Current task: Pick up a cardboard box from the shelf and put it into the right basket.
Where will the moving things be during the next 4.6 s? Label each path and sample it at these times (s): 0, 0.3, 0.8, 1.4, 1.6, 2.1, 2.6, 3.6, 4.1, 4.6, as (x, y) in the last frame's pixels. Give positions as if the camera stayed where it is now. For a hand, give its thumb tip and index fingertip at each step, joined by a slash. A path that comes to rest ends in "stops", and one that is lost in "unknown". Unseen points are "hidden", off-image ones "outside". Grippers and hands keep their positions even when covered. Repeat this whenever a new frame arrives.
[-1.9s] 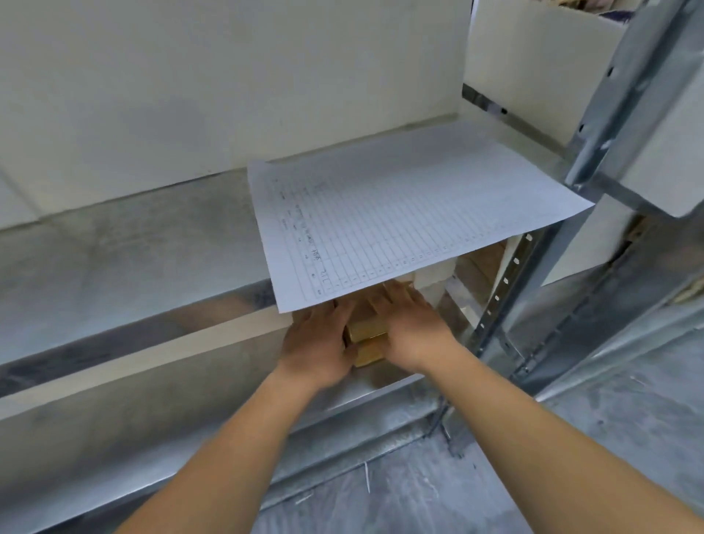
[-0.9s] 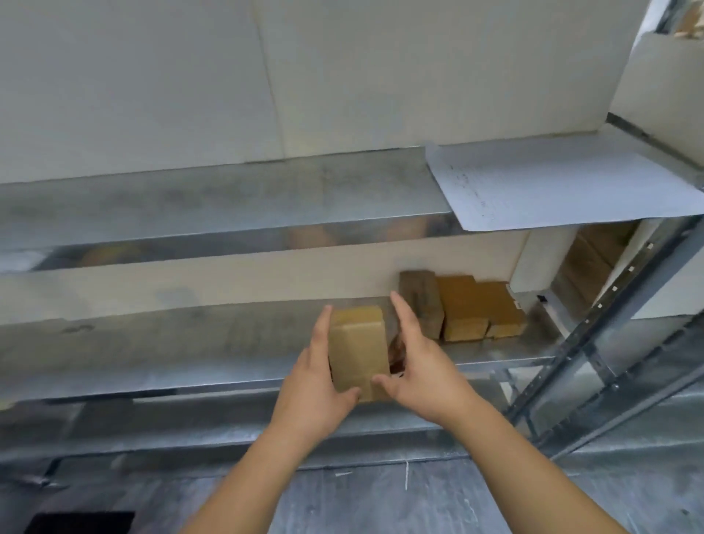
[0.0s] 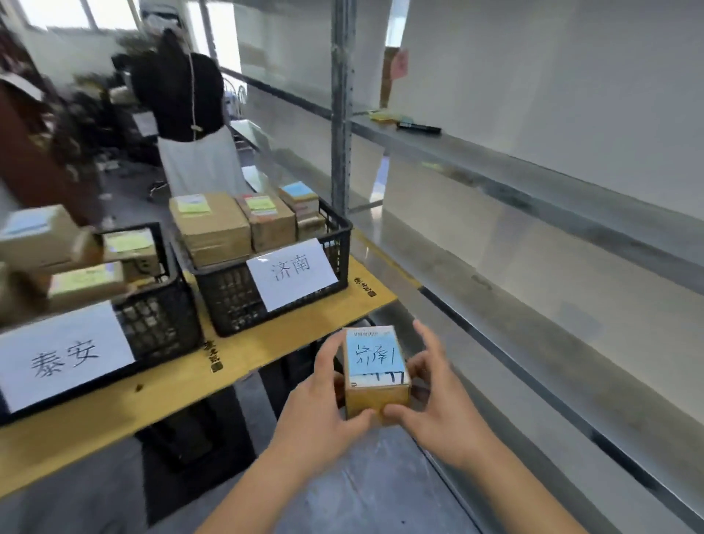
small tan box with blue handwritten note: (375, 370) (295, 349) (231, 287) (238, 230) (245, 217) (254, 213) (253, 217) (248, 217) (257, 213) (257, 213)
small flat brown box with blue note: (298, 197) (298, 197) (298, 197) (298, 197) (298, 197) (292, 192) (301, 190) (290, 182) stops
left hand: (381, 411)/(346, 329) (294, 386)/(281, 333) (240, 299)/(227, 271) (239, 227)/(228, 205) (242, 208)/(232, 189) (258, 199)/(248, 183) (266, 198)/(256, 183) (264, 198)/(251, 174) (296, 210)/(295, 181) (387, 268)/(399, 236)
right hand: (386, 411)/(414, 323) (307, 386)/(297, 333) (242, 296)/(234, 264) (250, 223)/(245, 192) (269, 204)/(264, 177) (281, 193)/(288, 176) (293, 192)/(294, 181) (283, 186)/(286, 177) (312, 202)/(322, 188) (410, 267)/(431, 252)

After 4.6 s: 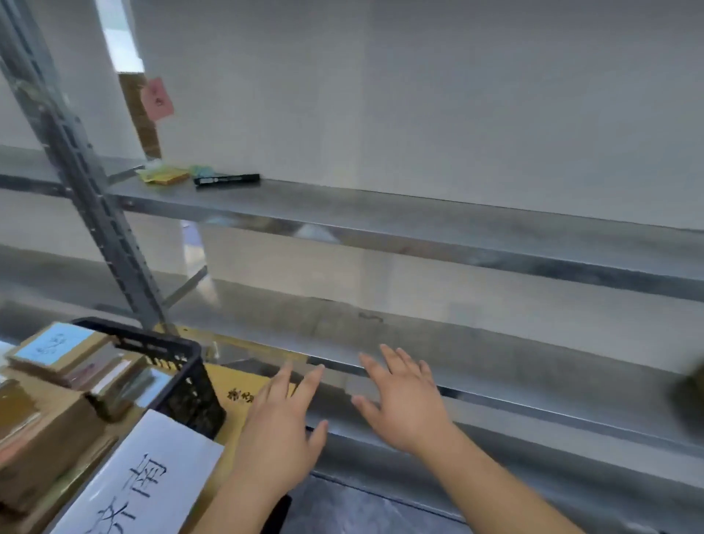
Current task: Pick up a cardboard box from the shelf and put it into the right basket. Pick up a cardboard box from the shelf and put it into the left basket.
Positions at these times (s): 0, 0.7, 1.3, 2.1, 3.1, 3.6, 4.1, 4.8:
left hand: (329, 415)/(318, 357) (703, 473)/(691, 406) outside outside outside outside outside outside
right hand: (355, 391)/(362, 349) outside outside outside outside outside outside outside

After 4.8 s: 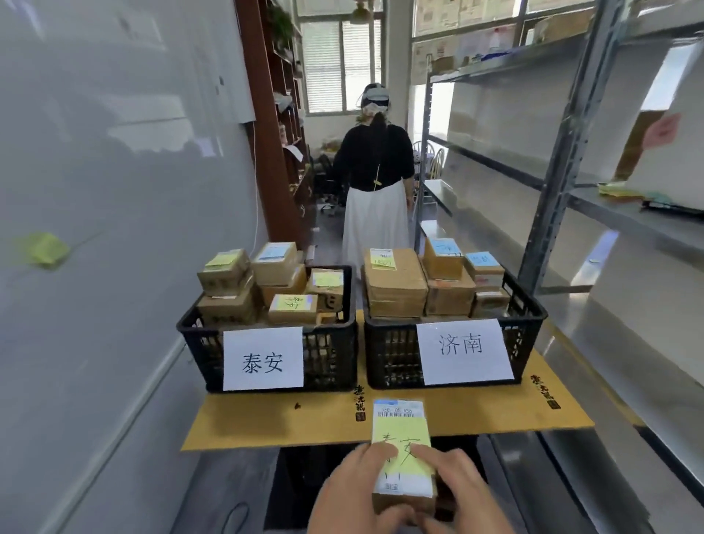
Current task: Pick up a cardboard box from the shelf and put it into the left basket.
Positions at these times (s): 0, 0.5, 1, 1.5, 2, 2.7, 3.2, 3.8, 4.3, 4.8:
narrow brown box with yellow-green note: (401, 451) (324, 345) (235, 302) (234, 285) (252, 294) (252, 308) (254, 309) (254, 309) (254, 309) hidden
left hand: (411, 500)/(403, 447) (338, 379)/(325, 348) (240, 324)/(228, 298) (234, 300)/(226, 277) (248, 303)/(244, 286) (247, 315)/(244, 301) (261, 313)/(249, 304) (281, 315)/(275, 297) (466, 409)/(460, 369) outside
right hand: (407, 515)/(403, 454) (340, 380)/(331, 338) (270, 321)/(266, 286) (283, 310)/(272, 287) (288, 314)/(274, 291) (282, 313)/(271, 291) (277, 315)/(276, 292) (297, 319)/(302, 292) (488, 411)/(501, 369) outside

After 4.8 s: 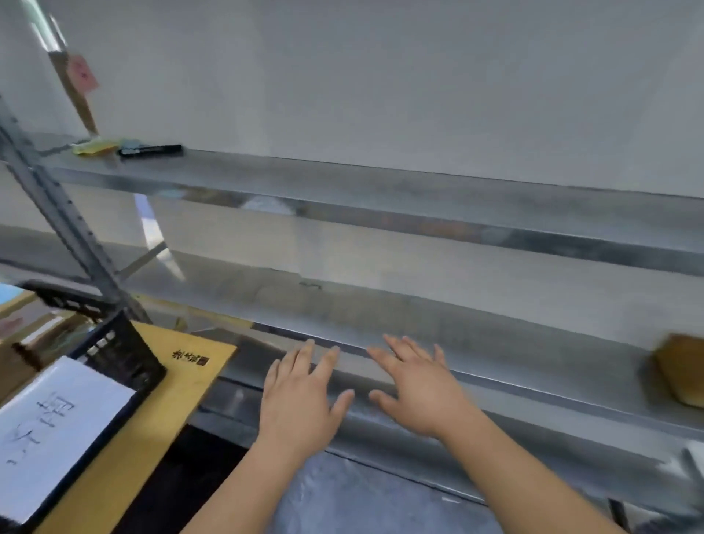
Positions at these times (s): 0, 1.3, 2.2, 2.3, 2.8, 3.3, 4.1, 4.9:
orange-taped box with yellow note: (684, 369) (684, 369) (683, 397) (674, 398) (603, 383) (408, 407) outside outside
left hand: (354, 390)/(336, 349) outside outside outside/(701, 343) (641, 374)/(629, 369) (445, 464)/(403, 384) outside outside
right hand: (370, 388)/(368, 339) outside outside outside (662, 377)/(671, 369) (450, 465)/(442, 357) outside outside

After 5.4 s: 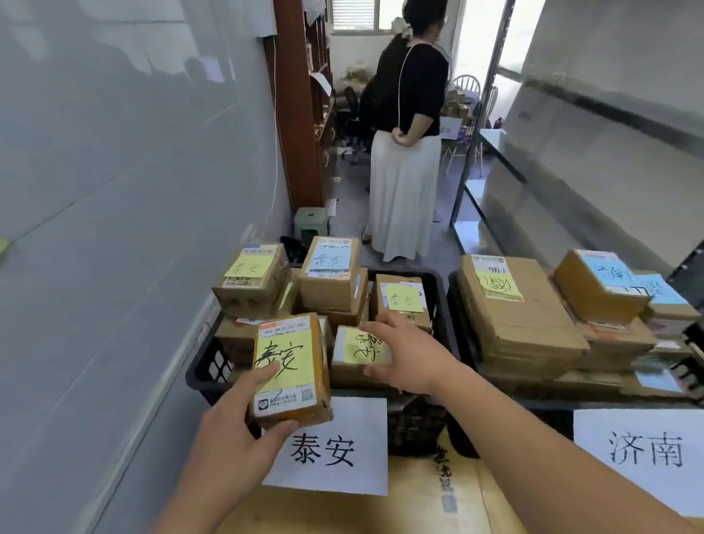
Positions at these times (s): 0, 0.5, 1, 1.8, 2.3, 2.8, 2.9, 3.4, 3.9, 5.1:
orange-taped box with yellow note: (290, 369) (305, 348) (342, 325) (358, 355) (357, 353) (348, 338) stops
flat cardboard box with yellow note and purple-edged label: (362, 353) (363, 346) (405, 282) (403, 279) (412, 279) stops
left hand: (299, 428)/(285, 369) (302, 393)/(294, 336) (347, 360)/(343, 307) (361, 375)/(364, 332) (358, 369)/(361, 319) (399, 357)/(394, 309) (420, 361)/(415, 312) (610, 486)/(603, 407) unknown
right hand: (363, 367)/(358, 318) (365, 365)/(352, 326) (407, 294)/(401, 262) (407, 295)/(395, 263) (408, 304)/(396, 263) (432, 325)/(435, 279) (449, 342)/(455, 295) (688, 503)/outside unknown

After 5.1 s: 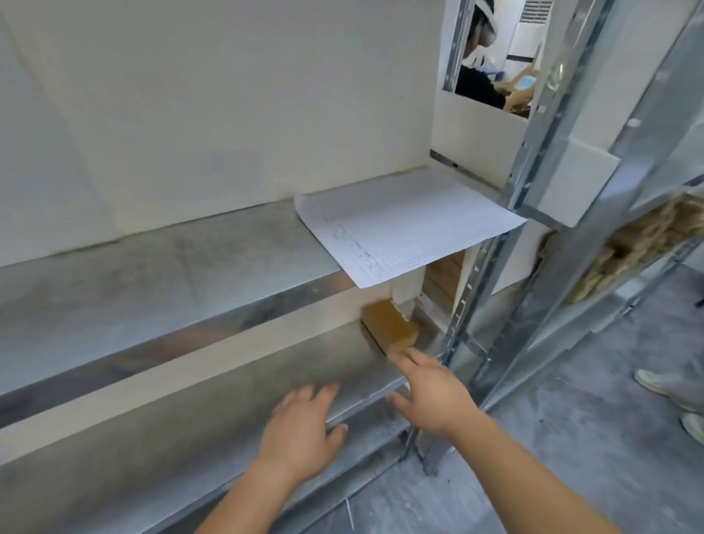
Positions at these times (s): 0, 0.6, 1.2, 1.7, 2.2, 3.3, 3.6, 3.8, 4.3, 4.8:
orange-taped box with blank blue note: (389, 326) (403, 318) (405, 351) (363, 433) outside hidden hidden hidden hidden hidden
left hand: (344, 423)/(335, 379) (408, 354)/(398, 330) (401, 383)/(364, 332) (356, 453)/(327, 440) outside unknown
right hand: (387, 391)/(389, 350) (404, 342)/(399, 318) (405, 379)/(403, 312) (352, 442)/(351, 419) outside unknown

